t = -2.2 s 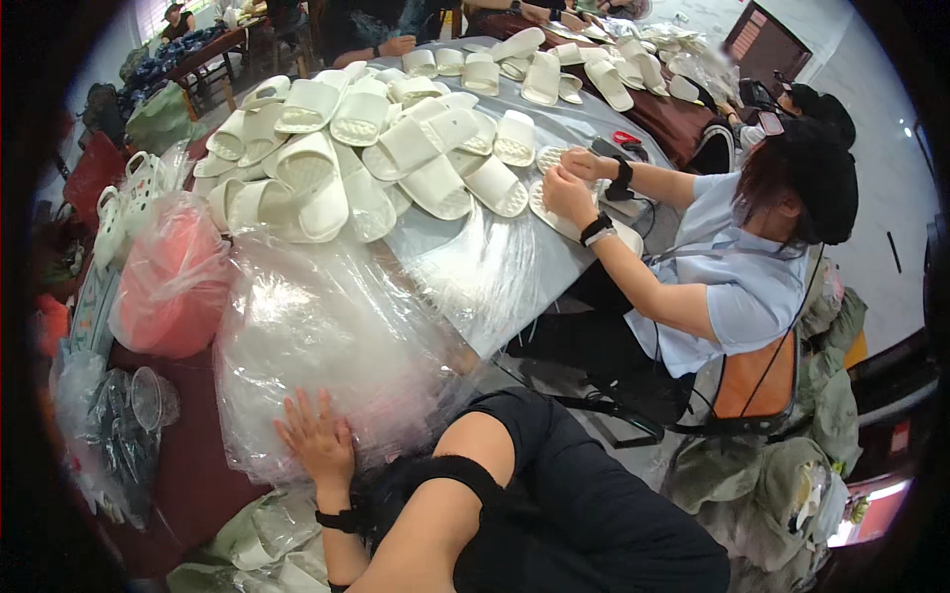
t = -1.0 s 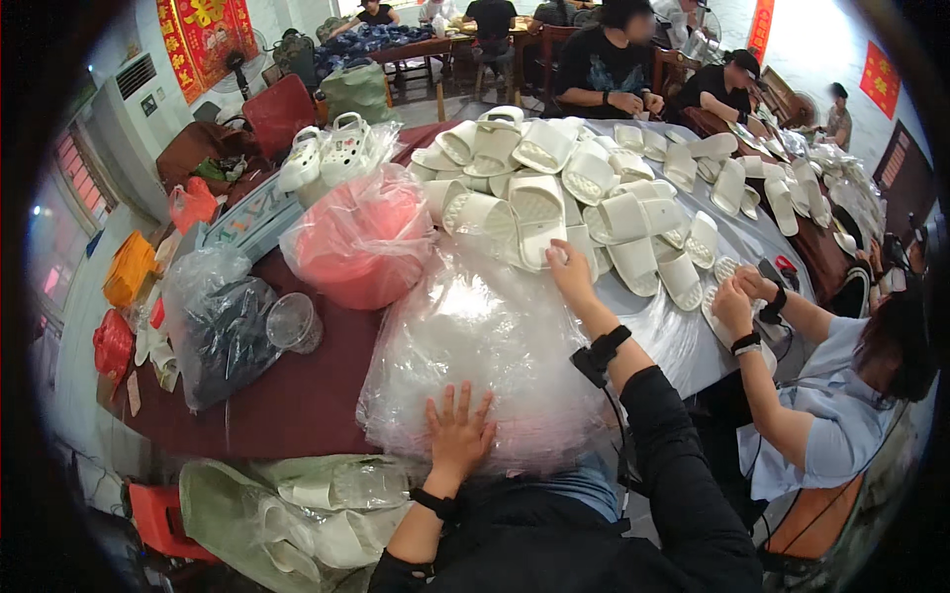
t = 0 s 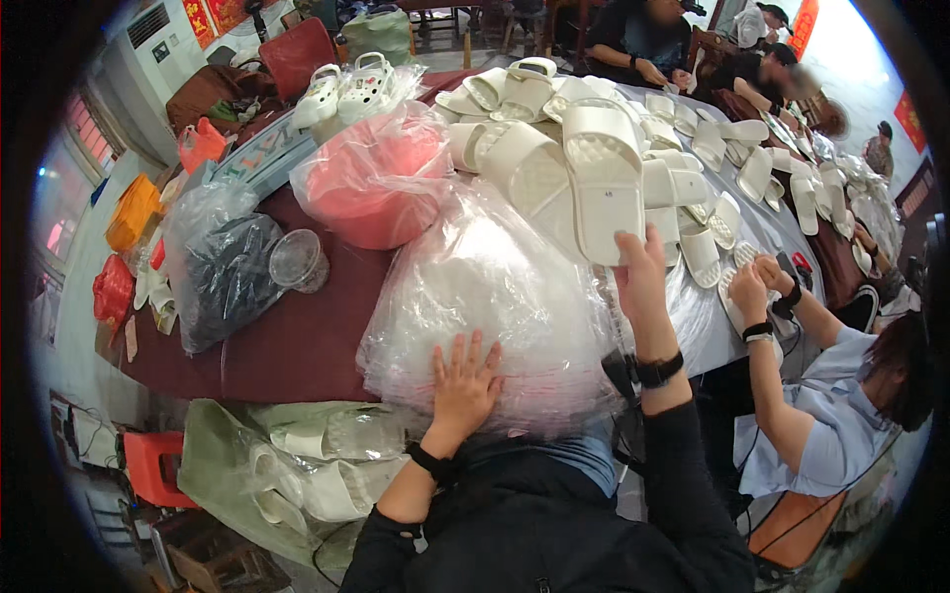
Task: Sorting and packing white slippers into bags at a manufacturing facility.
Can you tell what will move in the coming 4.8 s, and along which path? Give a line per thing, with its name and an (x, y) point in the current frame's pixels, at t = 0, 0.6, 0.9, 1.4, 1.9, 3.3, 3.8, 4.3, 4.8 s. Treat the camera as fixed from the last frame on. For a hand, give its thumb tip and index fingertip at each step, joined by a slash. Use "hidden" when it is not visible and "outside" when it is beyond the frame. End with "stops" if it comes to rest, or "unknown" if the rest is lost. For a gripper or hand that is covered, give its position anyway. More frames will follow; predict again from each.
pair of white slippers: (573, 182) (524, 323) (526, 299) (517, 305) (529, 305) (513, 429) (527, 425) (555, 384) (573, 366)
clear plastic bag: (487, 311) (487, 311) (487, 311) (487, 311) (487, 311) (487, 311) (497, 278) (487, 274) (481, 280)
left hand: (498, 381)/(497, 345) (516, 373)/(508, 338) (517, 376)/(513, 343) (514, 372)/(511, 340) (519, 375)/(520, 347) (448, 353)/(451, 329) (453, 338)/(458, 311) (480, 360)/(481, 326) (500, 366)/(497, 331)
right hand: (622, 237)/(622, 218) (591, 358)/(585, 329) (610, 297)/(608, 277) (533, 344)/(521, 321) (526, 323)/(522, 306) (547, 451)/(516, 423) (557, 448)/(531, 421) (570, 412)/(557, 386) (567, 402)/(565, 373)

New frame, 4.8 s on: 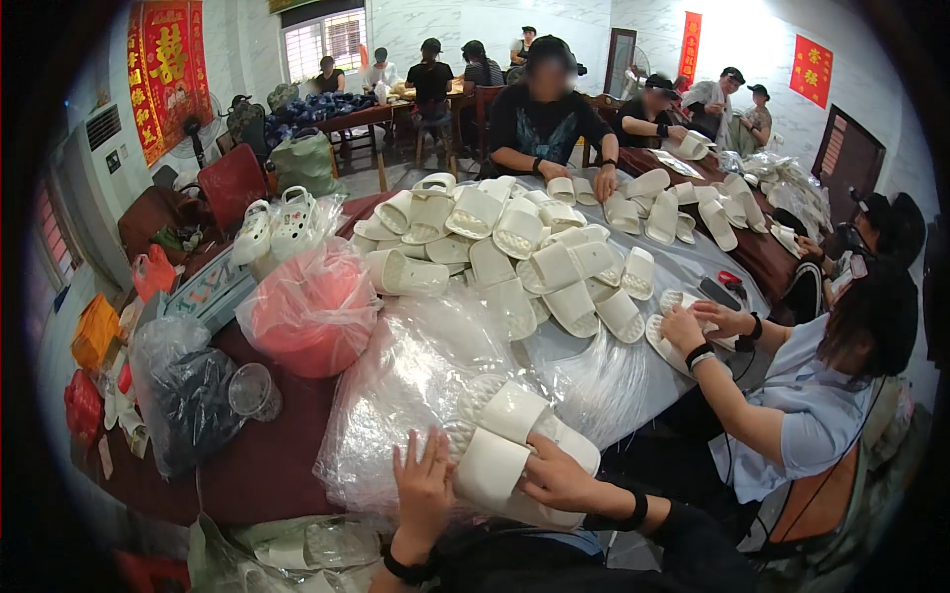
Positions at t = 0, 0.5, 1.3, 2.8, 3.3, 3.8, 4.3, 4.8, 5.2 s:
pair of white slippers: (518, 451) (487, 410) (451, 408) (448, 412) (448, 412) (448, 412) (448, 412) (444, 408) (438, 401)
clear plastic bag: (423, 393) (437, 401) (437, 415) (402, 415) (403, 416) (402, 416) (405, 416) (408, 420) (401, 416)
left hand: (447, 464)/(437, 435) (490, 481)/(486, 451) (433, 454)/(434, 446) (411, 446)/(424, 443) (411, 447)/(420, 443) (410, 446)/(420, 442) (412, 446)/(425, 444) (414, 449)/(431, 447) (434, 466)/(429, 442)
right hand: (521, 483)/(511, 458) (491, 453)/(495, 434) (436, 426)/(439, 407) (641, 361)/(675, 334) (675, 396)/(708, 392) (601, 311)/(615, 275) (563, 318)/(561, 293) (465, 477)/(452, 455) (448, 458)/(435, 430)

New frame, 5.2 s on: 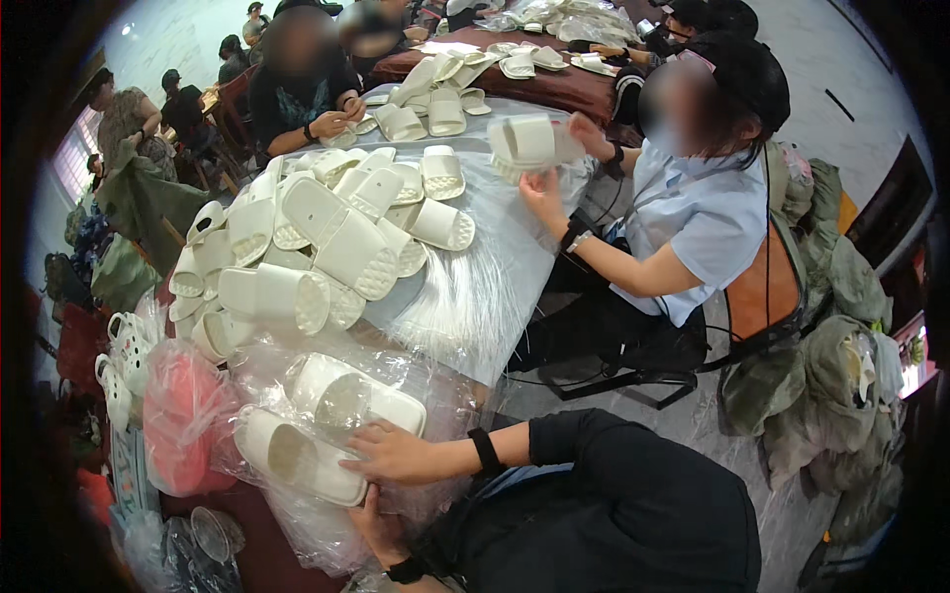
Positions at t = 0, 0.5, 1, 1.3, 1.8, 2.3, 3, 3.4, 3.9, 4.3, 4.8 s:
pair of white slippers: (330, 427) (320, 434) (315, 428) (305, 425) stops
left hand: (372, 487)/(354, 466) (369, 484)/(366, 476) (376, 478)/(366, 466) (369, 479)/(365, 469) (354, 480)/(362, 470) (354, 479)/(359, 471) (347, 487)/(363, 483) (347, 485)/(364, 484) (343, 487)/(364, 486) (342, 486)/(364, 489) (346, 489)/(368, 495)
right hand: (375, 474)/(344, 460) (413, 462)/(375, 430) (389, 447)/(358, 421) (376, 468)/(340, 454) (373, 463)/(338, 450) (382, 466)/(340, 451) (406, 421)/(382, 404) (410, 405)/(390, 391) (426, 332)/(443, 260) (409, 322)/(419, 235) (429, 425)/(429, 414)

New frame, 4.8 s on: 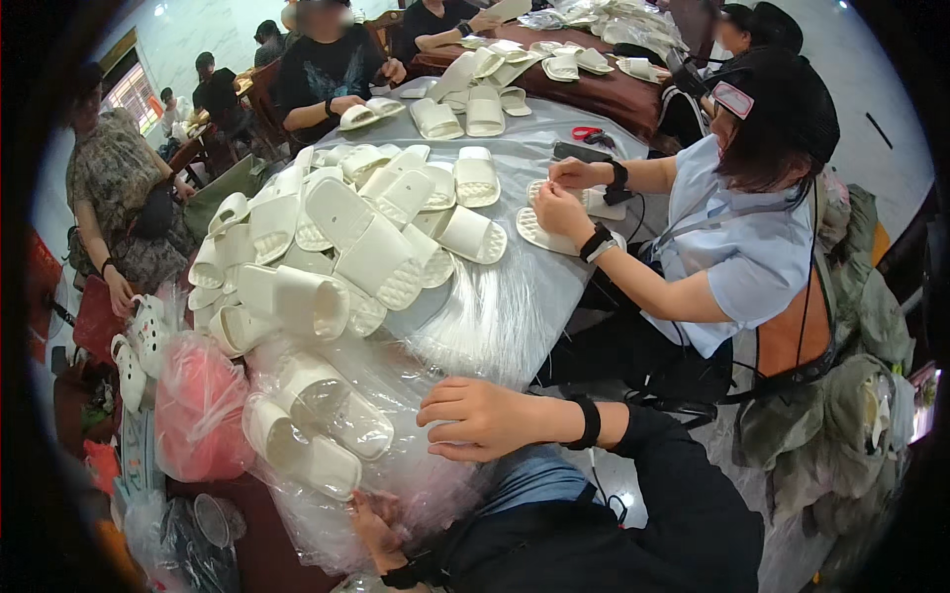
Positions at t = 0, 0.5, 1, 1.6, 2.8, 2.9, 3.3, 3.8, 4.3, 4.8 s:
left hand: (352, 490)/(373, 498) (349, 488)/(370, 497) (349, 489)/(371, 498) (339, 495)/(348, 490) (343, 486)/(361, 495) (342, 485)/(362, 492) (369, 493)/(373, 492) (345, 480)/(361, 481) (351, 479)/(366, 477) (351, 485)/(372, 484)
right hand: (439, 450)/(439, 439) (453, 471)/(434, 444) (411, 324)/(399, 257) (448, 146)/(504, 86) (443, 165)/(485, 115) (445, 167)/(488, 118) (421, 423)/(392, 410) (435, 454)/(411, 442) (431, 404)/(410, 374) (438, 385)/(430, 324)

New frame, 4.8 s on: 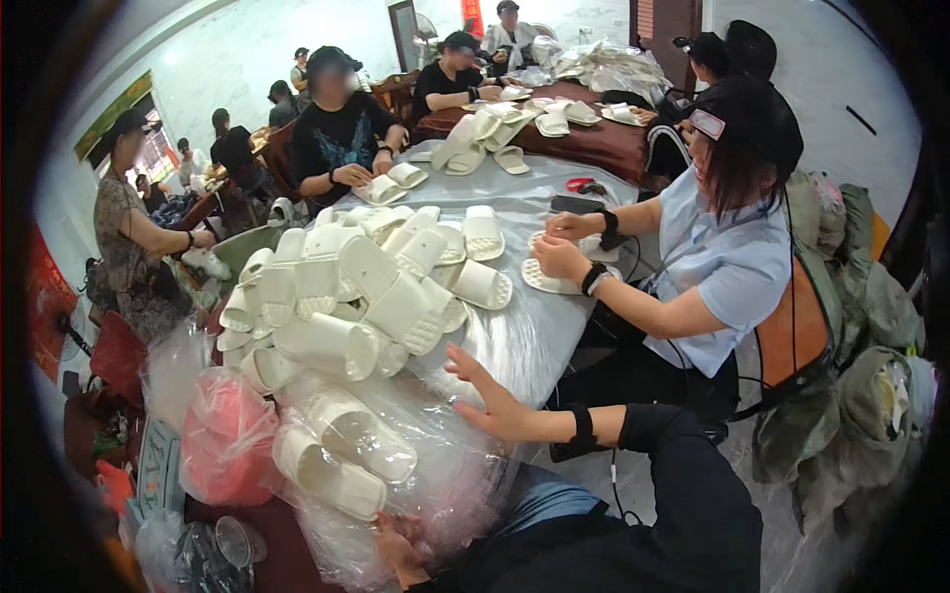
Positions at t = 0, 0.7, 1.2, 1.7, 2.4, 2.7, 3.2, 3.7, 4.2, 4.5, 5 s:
clear plastic bag: (353, 457) (363, 459) (367, 473) (358, 477) (351, 472) (360, 474) (350, 467) (362, 464) (358, 470) stops
left hand: (377, 511)/(398, 511) (383, 509)/(405, 516) (387, 514)/(420, 504) (391, 525)/(404, 521) (378, 524)/(393, 512) (366, 501)/(404, 487) (389, 507)/(410, 499) (378, 507)/(397, 502) (389, 504)/(412, 503) stops
right hand: (460, 406)/(453, 352) (449, 445)/(416, 391) (420, 470)/(392, 443) (424, 503)/(395, 472) (427, 481)/(398, 444) (421, 512)/(397, 483) (460, 460)/(435, 442) (542, 369)/(549, 352) (548, 341)/(561, 336) (529, 355)/(540, 344) (511, 356)/(518, 332)

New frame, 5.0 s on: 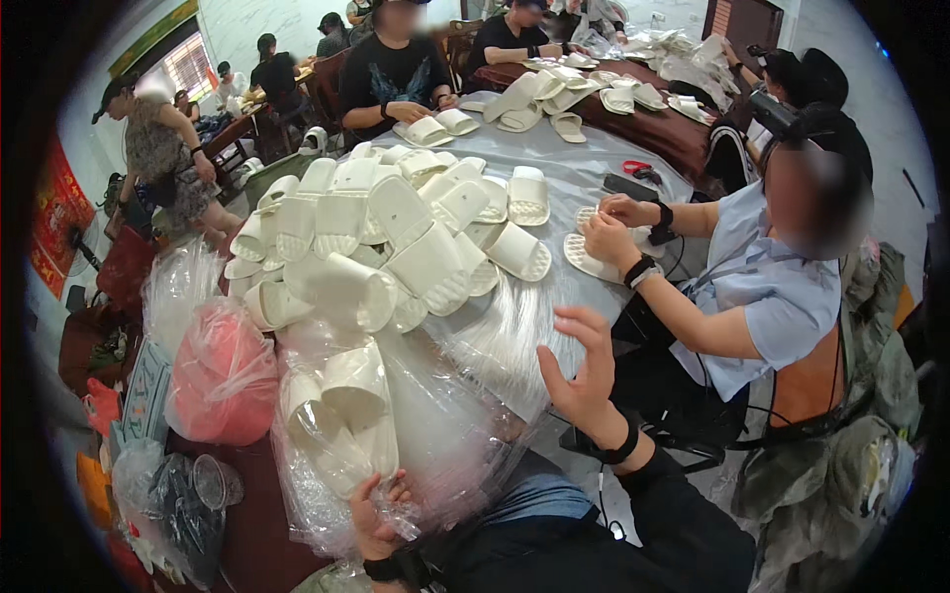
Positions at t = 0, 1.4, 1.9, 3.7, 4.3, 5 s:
clear plastic bag: (346, 433) (339, 431) (346, 429) (372, 440) (371, 449) (371, 449)
left hand: (376, 473)/(401, 475) (366, 473)/(392, 475) (370, 474)/(397, 476) (361, 524)/(358, 504) (200, 361)/(199, 347) (369, 245)/(339, 221)
right hand: (542, 348)/(556, 326) (481, 396)/(480, 351) (579, 281)/(626, 251) (412, 487)/(387, 452) (400, 491)/(380, 446) (396, 491)/(386, 449)

